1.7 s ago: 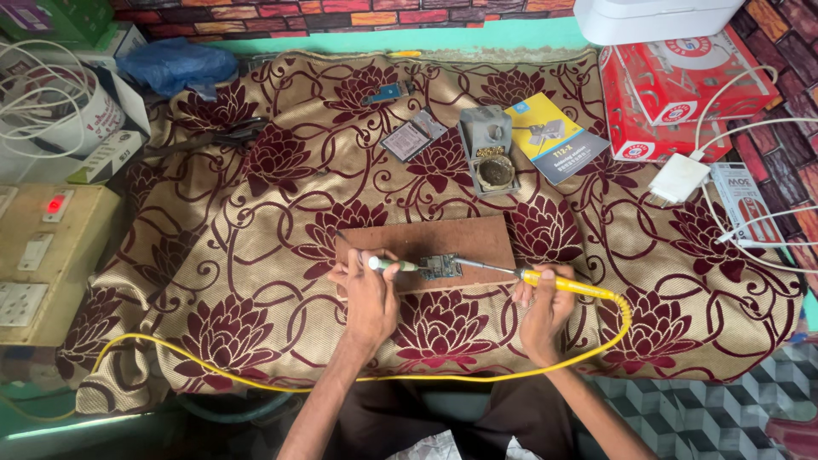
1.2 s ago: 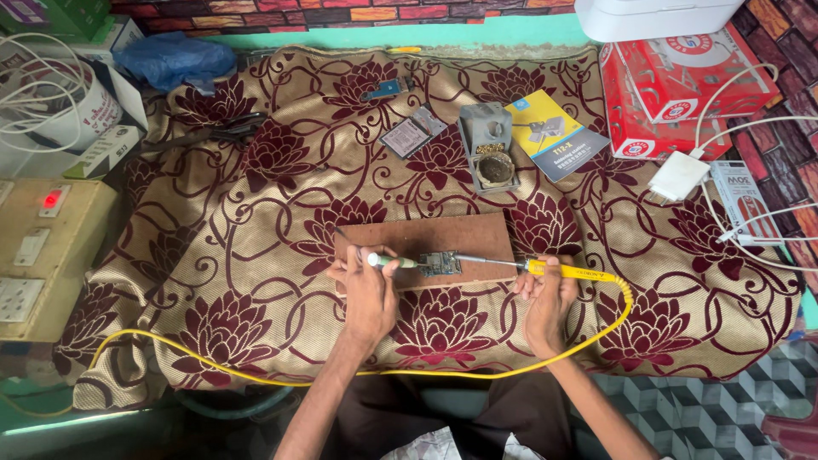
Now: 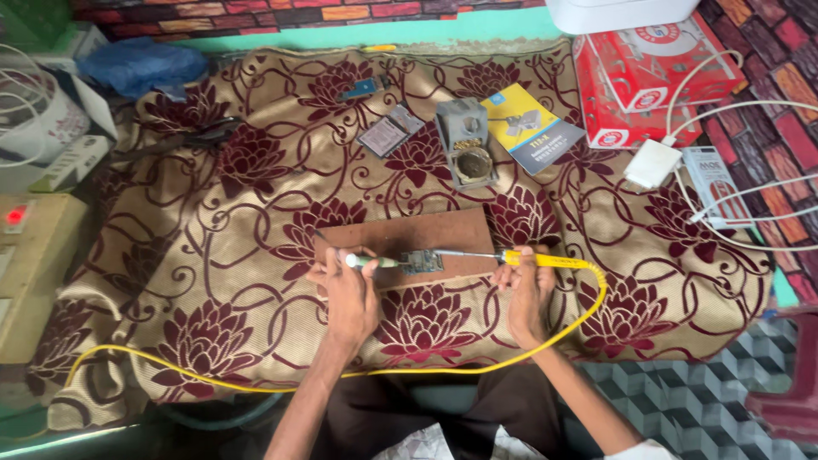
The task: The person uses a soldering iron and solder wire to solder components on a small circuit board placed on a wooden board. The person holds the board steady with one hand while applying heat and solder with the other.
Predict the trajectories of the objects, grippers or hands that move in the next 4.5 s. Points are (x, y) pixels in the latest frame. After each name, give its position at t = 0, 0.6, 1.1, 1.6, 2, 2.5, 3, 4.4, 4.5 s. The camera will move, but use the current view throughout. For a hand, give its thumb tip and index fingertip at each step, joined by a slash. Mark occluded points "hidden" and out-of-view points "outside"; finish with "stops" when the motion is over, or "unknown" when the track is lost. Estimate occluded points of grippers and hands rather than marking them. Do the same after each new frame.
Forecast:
right hand: (526, 250)/(516, 255) (526, 254)/(523, 254) (530, 249)/(522, 243) (546, 247)/(524, 246) (524, 256)/(520, 254) (518, 258)/(518, 253) (526, 257)/(518, 251) (530, 253)/(518, 253) (538, 253)/(522, 256)

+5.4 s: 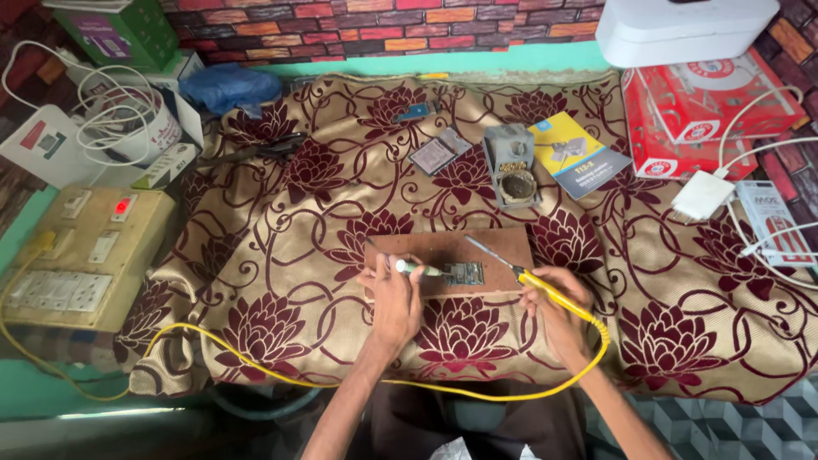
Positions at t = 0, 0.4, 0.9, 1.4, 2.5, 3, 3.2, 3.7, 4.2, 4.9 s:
yellow soldering iron: (537, 282) (541, 280) (545, 291) (538, 290) (556, 269) (578, 284) (575, 287) stops
right hand: (532, 288)/(534, 271) (547, 283)/(536, 268) (539, 291)/(537, 278) (532, 292)/(536, 278) (567, 274)/(552, 266) (589, 270)/(578, 282) (581, 274)/(572, 284) (579, 277)/(569, 285) (577, 279)/(566, 286) (584, 279)/(568, 290)

